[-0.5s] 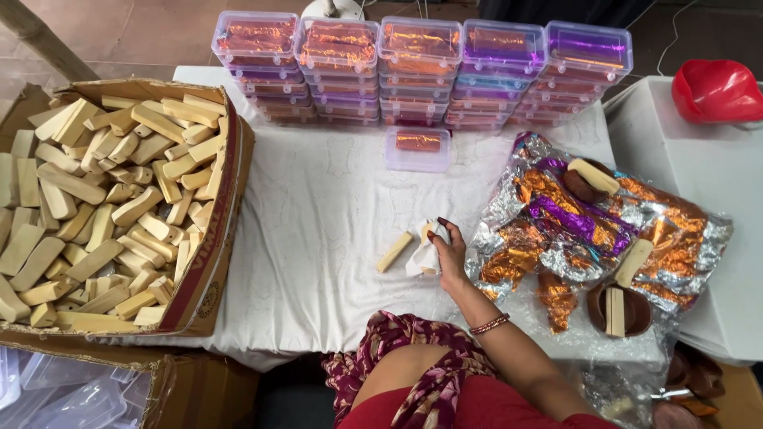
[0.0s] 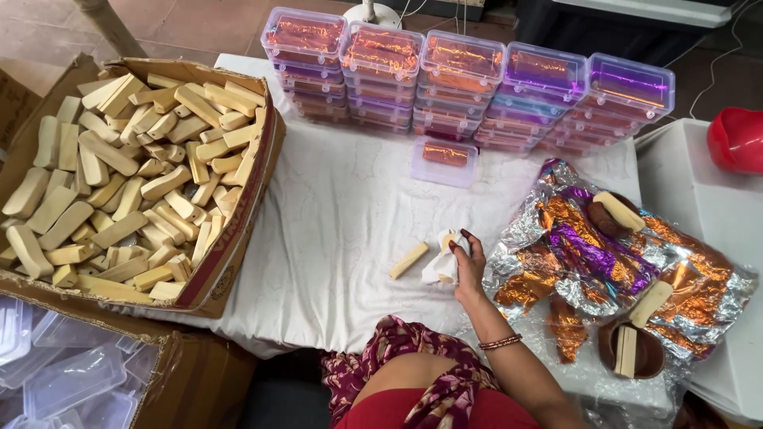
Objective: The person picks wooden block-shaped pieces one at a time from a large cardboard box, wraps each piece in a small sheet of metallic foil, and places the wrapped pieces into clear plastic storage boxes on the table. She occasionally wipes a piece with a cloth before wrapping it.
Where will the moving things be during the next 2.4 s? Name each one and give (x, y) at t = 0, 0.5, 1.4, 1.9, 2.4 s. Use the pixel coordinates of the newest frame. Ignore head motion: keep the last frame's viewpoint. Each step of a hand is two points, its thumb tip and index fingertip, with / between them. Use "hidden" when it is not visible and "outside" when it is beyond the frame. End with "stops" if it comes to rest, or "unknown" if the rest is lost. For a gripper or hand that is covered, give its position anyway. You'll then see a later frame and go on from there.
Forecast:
white wiping cloth: (441, 263) (442, 266) (430, 237) (417, 225) (417, 229)
right hand: (452, 245)/(460, 232) (452, 246)/(461, 232) (436, 221)/(439, 208) (420, 217)/(421, 200) (408, 226)/(420, 205)

